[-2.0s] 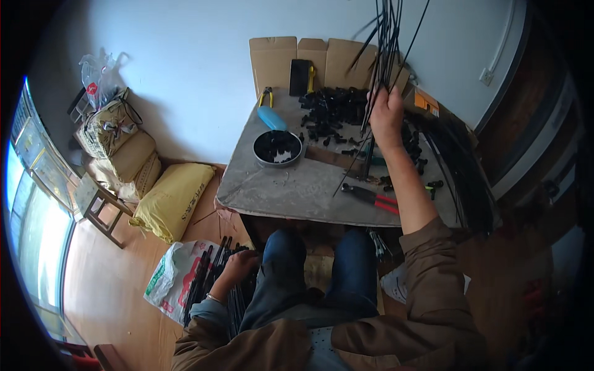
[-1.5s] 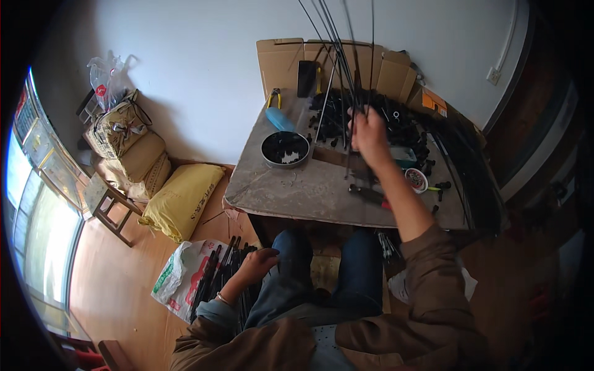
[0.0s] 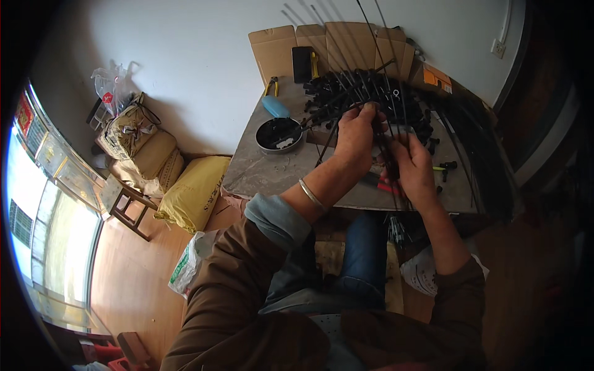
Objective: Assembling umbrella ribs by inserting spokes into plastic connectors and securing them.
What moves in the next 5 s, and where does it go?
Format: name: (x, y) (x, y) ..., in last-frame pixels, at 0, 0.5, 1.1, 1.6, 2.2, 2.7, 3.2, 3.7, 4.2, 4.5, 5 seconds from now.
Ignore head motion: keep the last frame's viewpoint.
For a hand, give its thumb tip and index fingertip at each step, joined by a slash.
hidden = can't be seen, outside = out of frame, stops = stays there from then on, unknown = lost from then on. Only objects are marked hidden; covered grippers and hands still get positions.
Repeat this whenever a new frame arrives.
bundle of black umbrella ribs: (380, 130) (356, 112) (370, 113) (370, 111) (333, 88) (361, 101) (354, 104) (357, 111) (364, 112) stops
left hand: (372, 104)/(377, 106) (340, 86)/(346, 92) (365, 82)/(380, 94) (357, 84)/(374, 90) (288, 56)/(305, 62) (359, 73)/(368, 84) (350, 75)/(355, 79) (359, 89)/(370, 90) (371, 100)/(377, 98) (367, 97)/(376, 100) (369, 101)/(379, 105)
right hand: (394, 140)/(389, 144) (441, 118)/(437, 123) (394, 119)/(395, 113) (382, 129)/(386, 112) (402, 129)/(404, 133) (397, 100)/(399, 102) (401, 147)/(397, 143) (389, 189)/(393, 175) (376, 126)/(377, 123) (375, 124)/(377, 125) (384, 114)/(377, 121)

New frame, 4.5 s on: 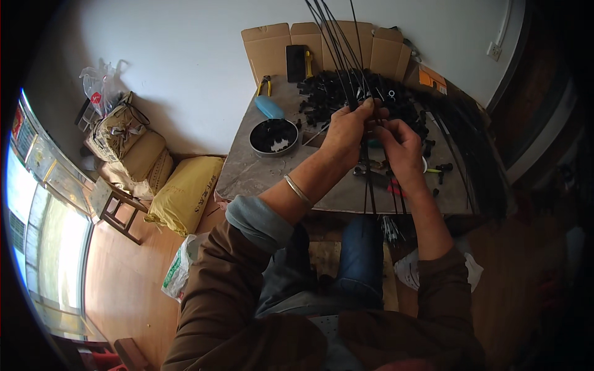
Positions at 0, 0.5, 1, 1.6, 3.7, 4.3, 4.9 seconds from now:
bundle of black umbrella ribs: (365, 116) (367, 119) (367, 122) (370, 122) (357, 115) (359, 149) (336, 182)
left hand: (370, 101)/(378, 104) (371, 105)/(381, 109) (375, 107)/(380, 117) (375, 109)/(380, 125) (360, 92)/(372, 96) (369, 164)/(388, 156) (338, 196)/(348, 192)
right hand: (377, 129)/(378, 129) (387, 119)/(379, 126) (380, 124)/(372, 127) (381, 120)/(374, 128) (393, 177)/(396, 173) (371, 162)/(364, 139) (355, 125)/(346, 110)

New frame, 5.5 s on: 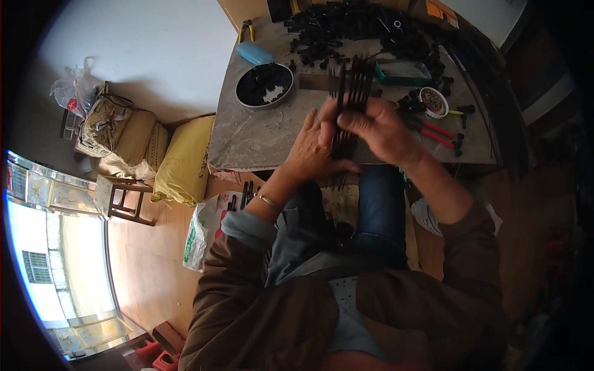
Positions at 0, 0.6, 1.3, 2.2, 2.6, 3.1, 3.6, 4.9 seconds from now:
left hand: (352, 172)/(342, 111) (352, 110)/(361, 97) (363, 105)/(371, 97) (365, 104)/(372, 99) (369, 105)/(376, 99) (377, 111)/(386, 103) (376, 124)/(374, 96) (366, 127)/(345, 106)
right hand: (339, 115)/(324, 115) (348, 131)/(334, 117) (403, 52)/(405, 52) (391, 94)/(382, 85) (392, 95)/(384, 83) (396, 92)/(390, 82) (370, 112)/(377, 85) (347, 100)/(356, 81)

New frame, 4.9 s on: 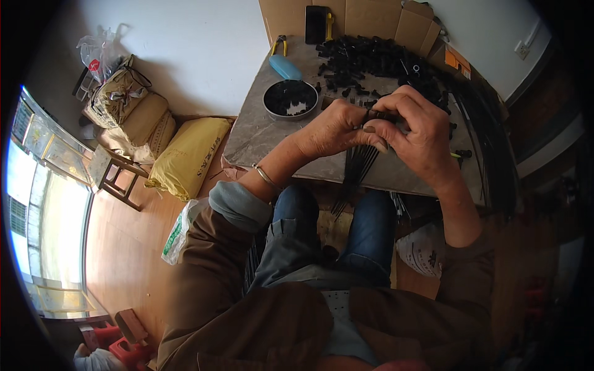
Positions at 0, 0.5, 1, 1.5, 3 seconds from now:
bundle of black umbrella ribs: (365, 148) (365, 159) (361, 161) (354, 163) (361, 161)
thin metal wire: hidden hidden (410, 98) (403, 95) (361, 100)
left hand: (380, 151)/(365, 130) (370, 187)/(381, 146) (363, 191)/(363, 139) (358, 195)/(356, 146) (360, 195)/(362, 145)
right hand: (373, 124)/(384, 110) (364, 117)/(373, 108) (415, 103)/(415, 100) (407, 98)/(409, 96) (366, 100)/(363, 96)

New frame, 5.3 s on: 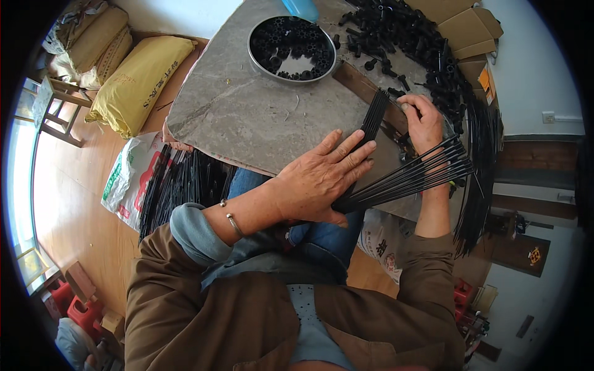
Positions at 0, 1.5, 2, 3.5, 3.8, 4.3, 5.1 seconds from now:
bundle of black umbrella ribs: hidden (365, 174) (359, 175) (354, 158) (307, 190) (376, 246) (345, 255)
right hand: (408, 105)/(405, 99) (406, 102)/(403, 90) (363, 133)/(354, 114) (294, 218)/(290, 206) (269, 249)/(270, 246) (480, 241)/(467, 199) (398, 219)/(392, 219)

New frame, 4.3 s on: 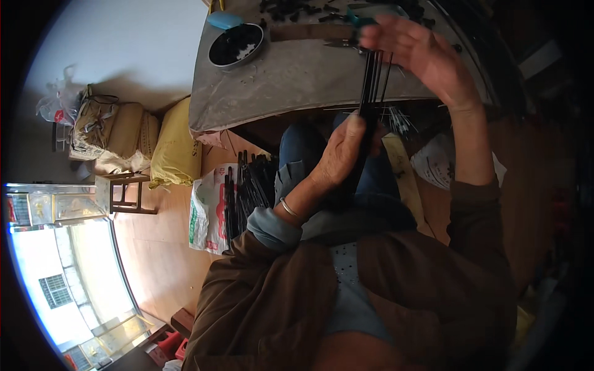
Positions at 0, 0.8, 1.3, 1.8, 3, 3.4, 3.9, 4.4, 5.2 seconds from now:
bundle of black umbrella ribs: (366, 125) (351, 153) (356, 149) (356, 136) (359, 144) (357, 147) (353, 145) (337, 152) (321, 175)
black plastic connector: hidden hidden hidden hidden outside outside (323, 3) (291, 110) (280, 117)
left hand: (369, 119)/(379, 129) (357, 117)/(361, 101) (361, 136)/(369, 115) outside outside outside (330, 11)/(326, 7) (296, 101)/(305, 93) (289, 108)/(295, 101)
right hand: (428, 37)/(380, 22) (385, 99)/(386, 105) (340, 149)/(333, 136) (346, 143)/(332, 136) (347, 150)/(335, 150) (345, 147)/(333, 145) (347, 133)/(331, 133) (334, 127)/(320, 125) (309, 139)/(304, 143)

